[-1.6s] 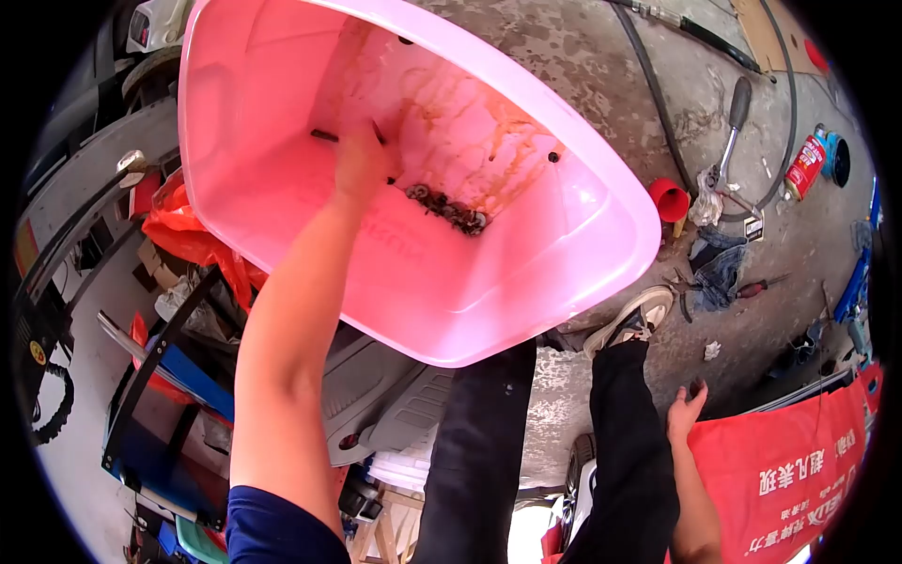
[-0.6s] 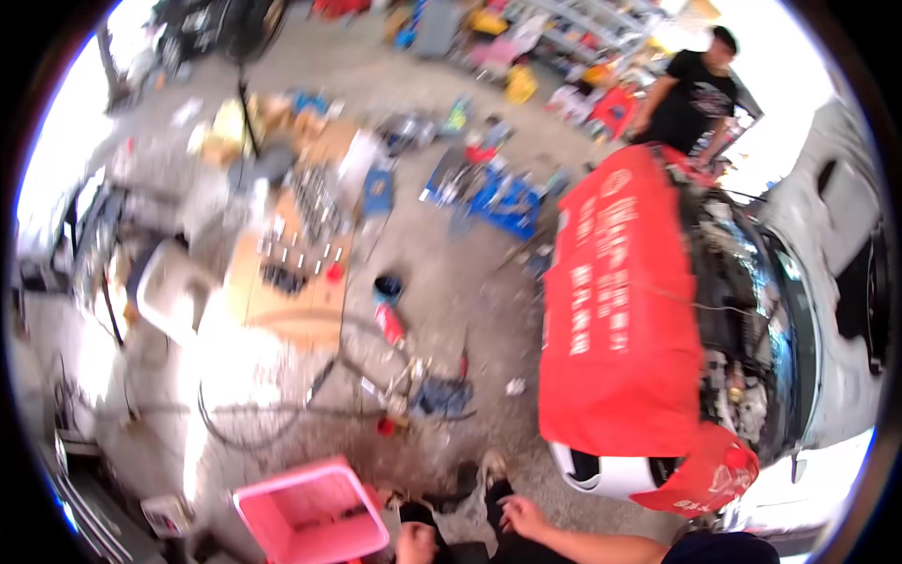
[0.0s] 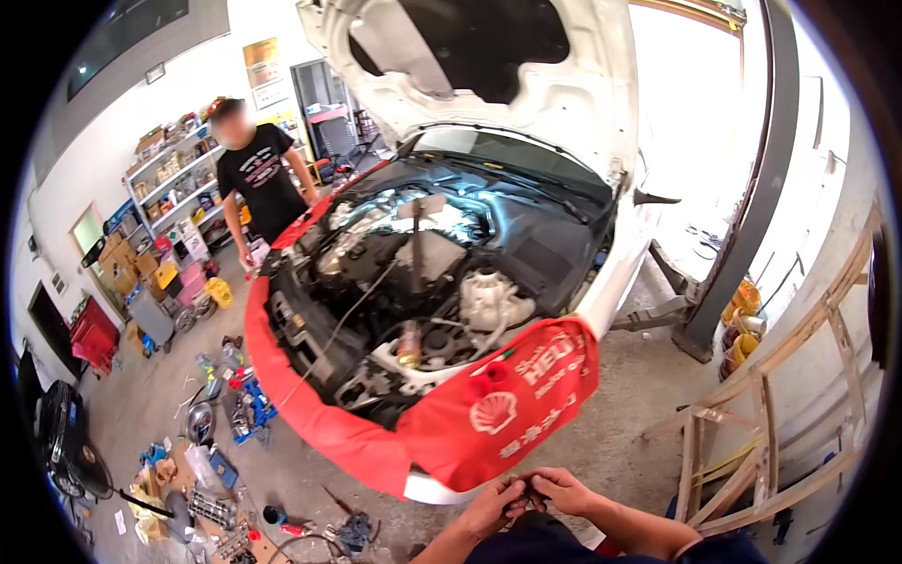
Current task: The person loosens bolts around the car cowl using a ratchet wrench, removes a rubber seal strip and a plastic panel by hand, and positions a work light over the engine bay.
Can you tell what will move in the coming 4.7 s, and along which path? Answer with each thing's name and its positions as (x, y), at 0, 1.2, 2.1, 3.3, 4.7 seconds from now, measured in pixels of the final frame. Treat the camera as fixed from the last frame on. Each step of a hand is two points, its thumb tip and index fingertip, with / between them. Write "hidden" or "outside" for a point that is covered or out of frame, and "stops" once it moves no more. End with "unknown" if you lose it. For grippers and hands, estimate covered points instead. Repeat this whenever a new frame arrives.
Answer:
small black plastic cap: (519, 498) (515, 244) (431, 178) (452, 173) hidden
left hand: (521, 482)/(533, 483) (515, 241)/(514, 240) (434, 178)/(428, 177) (449, 173)/(449, 173) (575, 312)/(570, 313)
right hand: (530, 482)/(514, 480) (503, 190)/(504, 186) (464, 192)/(461, 191) (460, 190)/(461, 191) (619, 234)/(624, 243)

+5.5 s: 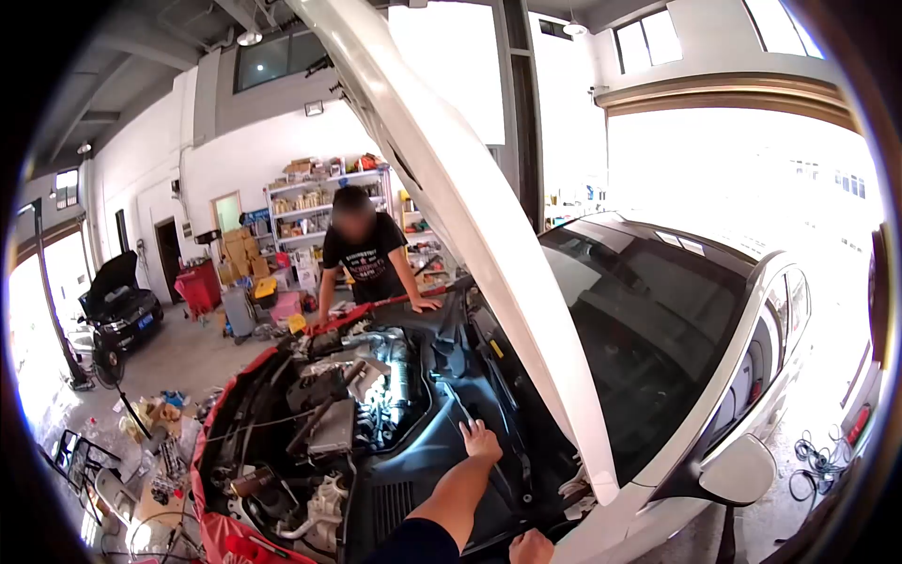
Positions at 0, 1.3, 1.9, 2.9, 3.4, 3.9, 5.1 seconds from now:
black plastic wiper arm cover: hidden (508, 489) (522, 474) stops
left hand: (494, 445)/(485, 435) (479, 466)/(477, 465) (499, 466)/(491, 453) (522, 462)/(514, 461) stops
right hand: (519, 528)/(523, 529) (509, 509)/(518, 477) (513, 490)/(533, 479) stops

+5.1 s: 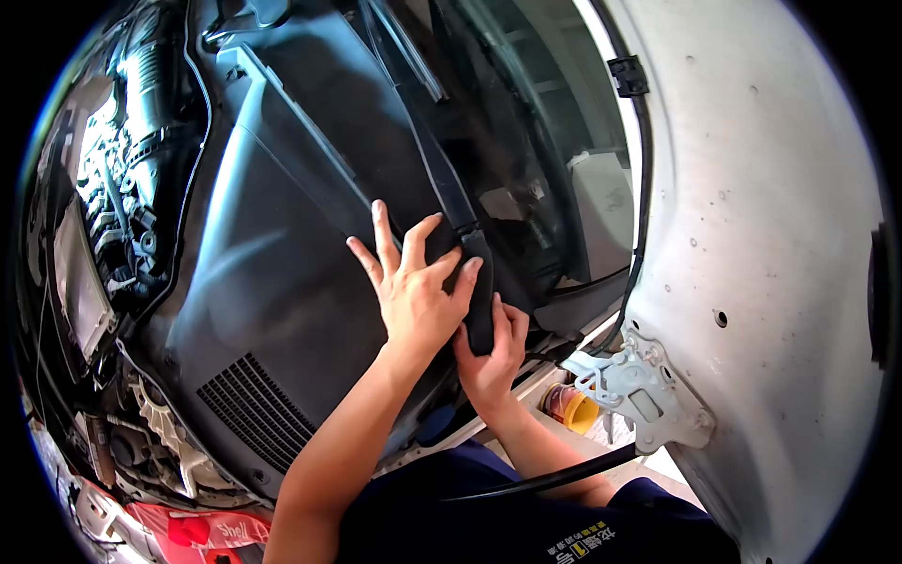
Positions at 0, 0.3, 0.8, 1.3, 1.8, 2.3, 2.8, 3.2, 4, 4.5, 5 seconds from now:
black plastic wiper arm cover: (478, 296) (475, 293) (481, 289) (481, 284) (476, 271) (479, 272) (482, 274) (484, 276) hidden hidden hidden
left hand: (474, 263)/(459, 257) (470, 266)/(459, 257) (469, 262)/(460, 255) (469, 258)/(459, 257) (477, 239)/(451, 244) (429, 405)/(427, 369) (323, 527)/(322, 507) (352, 544)/(357, 524) outside outside outside
right hand: (460, 325)/(495, 294) (452, 327)/(495, 287) (468, 326)/(500, 273) (472, 309)/(498, 267) (456, 298)/(489, 260) (467, 309)/(495, 260) (433, 268)/(456, 215) (438, 329)/(469, 275) (461, 367)/(465, 334) (485, 515)/(482, 513) (477, 541)/(471, 543)

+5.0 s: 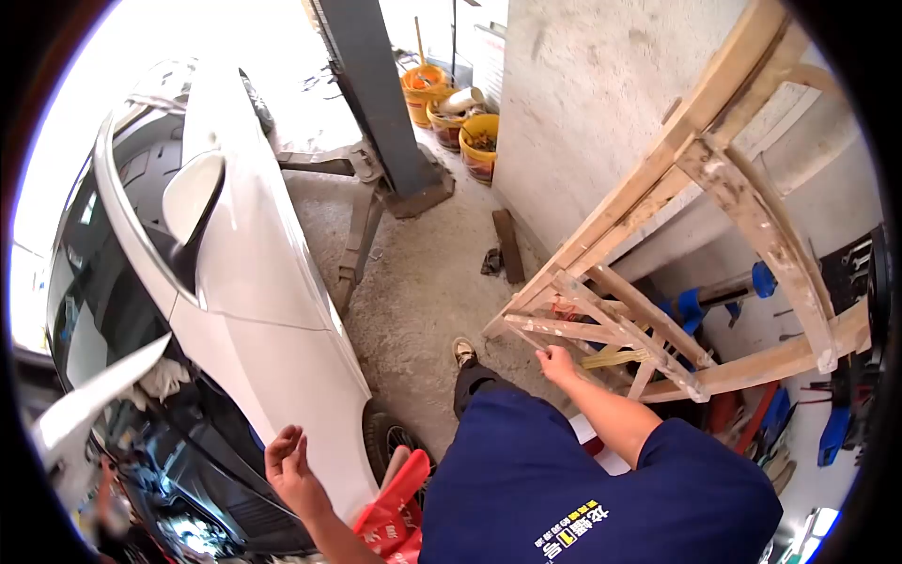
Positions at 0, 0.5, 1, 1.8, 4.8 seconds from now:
left hand: (293, 453)/(286, 439) (358, 196)/(364, 193) (371, 84)/(374, 85) (270, 40)/(263, 45) (211, 121)/(211, 121)
right hand: (536, 352)/(544, 357) (537, 299)/(551, 315) (537, 309)/(545, 314) (406, 8)/(406, 15) (195, 38)/(192, 45)

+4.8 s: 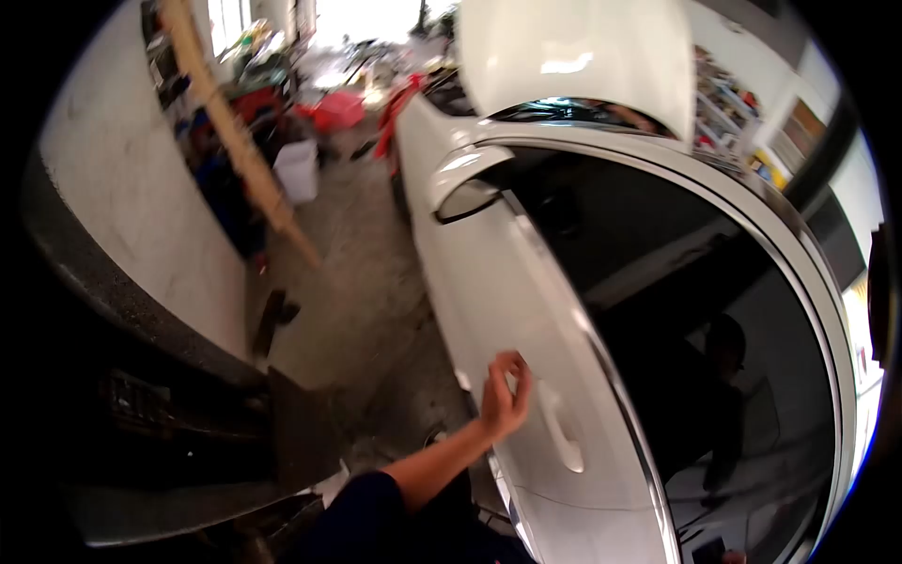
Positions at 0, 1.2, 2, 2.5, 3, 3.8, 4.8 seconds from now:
long black rubber seal strip: hidden (355, 122) (338, 73) (423, 16) (477, 23) (545, 75) (532, 74)
left hand: (525, 370)/(515, 356) (272, 137)/(269, 132) (333, 130)/(339, 132) (393, 47)/(395, 51) outside/(486, 4) (494, 76)/(505, 78) (470, 84)/(476, 84)
right hand: outside (337, 123)/(338, 135) (305, 61)/(304, 62) outside (414, 80)/(421, 85) (487, 88)/(485, 91) unknown

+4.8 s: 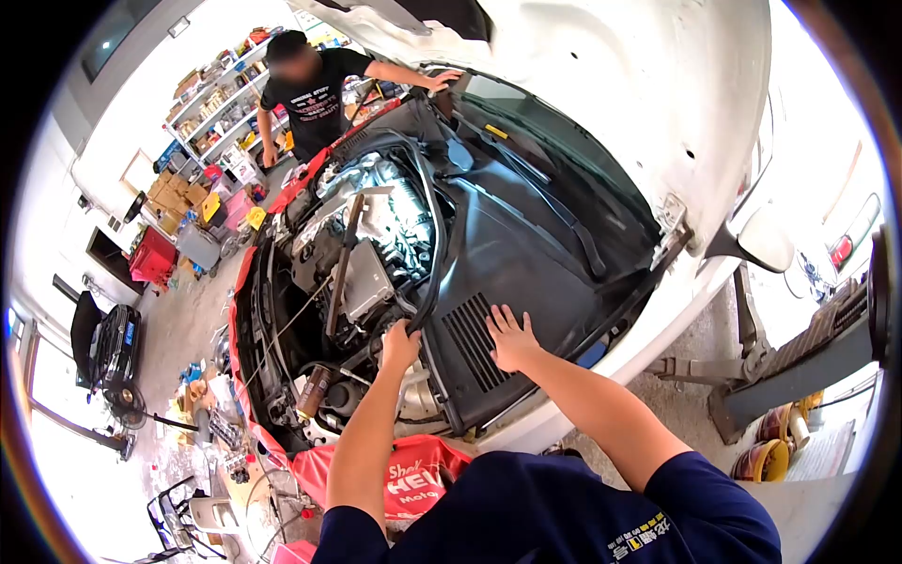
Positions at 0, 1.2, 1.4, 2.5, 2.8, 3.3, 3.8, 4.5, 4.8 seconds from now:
left hand: (418, 332)/(407, 322) (396, 294)/(389, 287) (391, 293)/(386, 285) (416, 292)/(394, 270) (404, 292)/(400, 279) (405, 299)/(407, 291) (404, 298)/(401, 288) (417, 270)/(410, 263) (435, 264)/(429, 264)

